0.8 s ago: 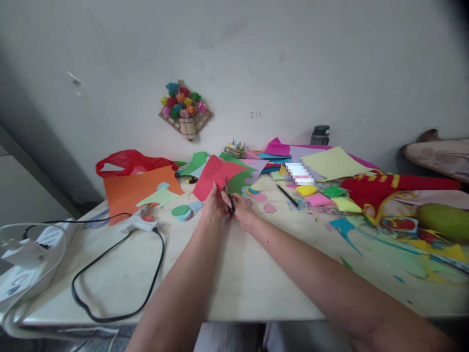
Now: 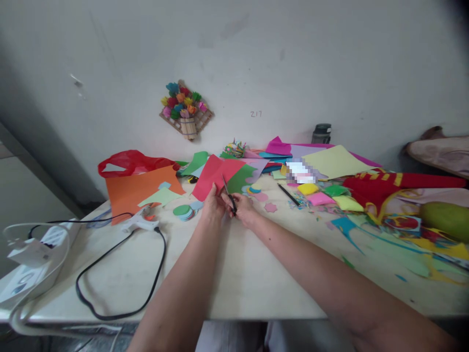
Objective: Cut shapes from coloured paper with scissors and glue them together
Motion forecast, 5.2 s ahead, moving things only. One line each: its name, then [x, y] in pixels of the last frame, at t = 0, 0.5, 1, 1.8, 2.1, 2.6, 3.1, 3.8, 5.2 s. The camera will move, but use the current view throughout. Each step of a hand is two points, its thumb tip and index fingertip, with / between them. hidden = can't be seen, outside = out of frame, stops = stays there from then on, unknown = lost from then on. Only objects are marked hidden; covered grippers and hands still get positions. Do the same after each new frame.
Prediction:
red paper sheet: [216, 174] [219, 174] [219, 174] [220, 175] [221, 175] [222, 176] [222, 176] [223, 177] [224, 181]
left hand: [215, 183]/[222, 184] [218, 184]/[220, 187] [218, 185]/[219, 185] [215, 186]/[214, 184] stops

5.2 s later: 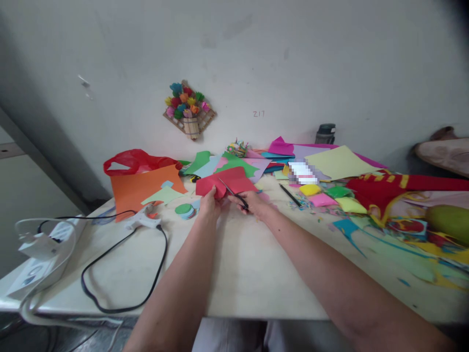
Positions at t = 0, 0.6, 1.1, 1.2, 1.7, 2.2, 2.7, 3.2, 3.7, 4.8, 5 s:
black-handled scissors: [236, 196] [241, 199] [248, 198] [248, 197] [244, 196] stops
right hand: [228, 199]/[235, 203] [237, 200]/[240, 208] [246, 196]/[248, 207] [245, 197]/[246, 207] [239, 194]/[241, 204] [237, 195]/[241, 202] [237, 198]/[243, 201] [237, 198]/[242, 201] [238, 199]/[245, 201] stops

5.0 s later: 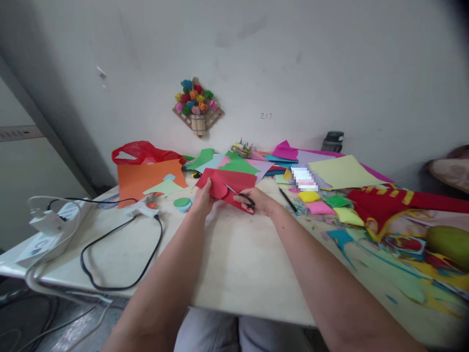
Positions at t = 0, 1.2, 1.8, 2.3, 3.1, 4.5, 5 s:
red paper sheet: [229, 186] [230, 188] [232, 189] [233, 190] [233, 192] [240, 195] [242, 197]
black-handled scissors: [240, 196] [240, 197] [240, 198] [240, 199] [240, 200] [239, 204] [238, 205]
left hand: [212, 178]/[215, 176] [214, 180]/[217, 178] [215, 181]/[216, 180] [218, 181]/[219, 182] [217, 182]/[218, 181] [215, 184]/[218, 183] [217, 186]/[220, 186]
right hand: [233, 198]/[243, 203] [236, 200]/[240, 205] [237, 202]/[239, 206] [237, 203]/[240, 207] [238, 205]/[241, 208] [238, 209]/[239, 211] [237, 212]/[237, 213]

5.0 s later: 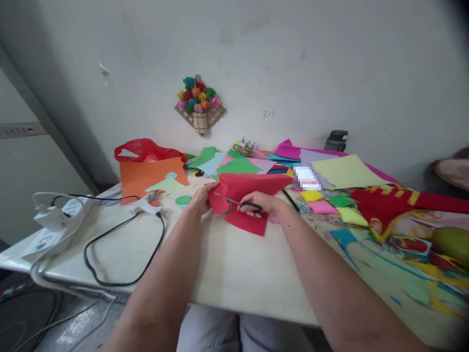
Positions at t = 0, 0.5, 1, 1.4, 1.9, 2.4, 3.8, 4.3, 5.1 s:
red paper sheet: [244, 196] [244, 197] [245, 199] [245, 198] [240, 196] [232, 185] stops
left hand: [219, 184]/[222, 185] [220, 185]/[223, 186] [222, 187]/[225, 187] [222, 187]/[224, 188] [216, 178]/[220, 181] [207, 176]/[212, 175] [216, 181]/[221, 181] stops
right hand: [239, 210]/[239, 212] [240, 212]/[238, 212] [240, 214]/[238, 214] [242, 213]/[239, 213] [240, 206]/[243, 210] [244, 204]/[248, 209] [242, 212]/[245, 213] stops

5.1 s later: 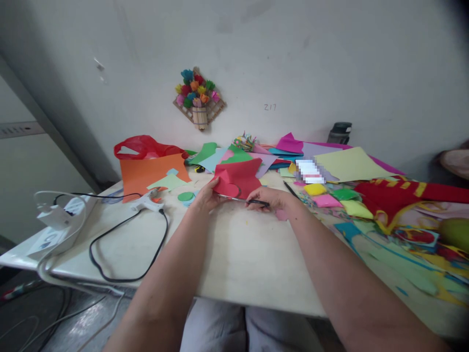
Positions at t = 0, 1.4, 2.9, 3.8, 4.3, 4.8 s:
red paper sheet: [237, 179] [236, 177] [236, 174] [243, 157] [248, 155] [246, 156]
black-handled scissors: [248, 201] [249, 198] [251, 195] [258, 173] [258, 172] [259, 176]
left hand: [221, 179]/[224, 178] [219, 178]/[222, 175] [218, 174]/[221, 171] [246, 162]/[247, 163] [245, 161]/[245, 162] [241, 162]/[241, 164]
right hand: [248, 209]/[247, 209] [248, 206]/[248, 206] [247, 199]/[254, 204] [252, 179]/[256, 181] [251, 175]/[257, 179] [253, 181]/[259, 184]

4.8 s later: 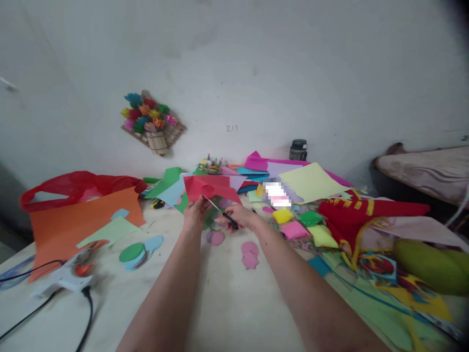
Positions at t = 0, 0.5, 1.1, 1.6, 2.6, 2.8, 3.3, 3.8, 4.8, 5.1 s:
red paper sheet: [209, 188] [207, 188] [210, 183] [218, 185] [217, 187] [216, 188] [219, 187] [222, 189] stops
black-handled scissors: [223, 213] [225, 213] [231, 205] [230, 213] [225, 214] [226, 213] [227, 214] [227, 216] [227, 220] [227, 221]
right hand: [215, 222]/[224, 222] [217, 223]/[226, 222] [224, 204]/[227, 208] [225, 220]/[230, 222] [230, 224]/[235, 221] [232, 224]/[235, 222] [235, 223]/[237, 226] [231, 224]/[234, 219] [235, 228]/[230, 220] [233, 230]/[230, 220]

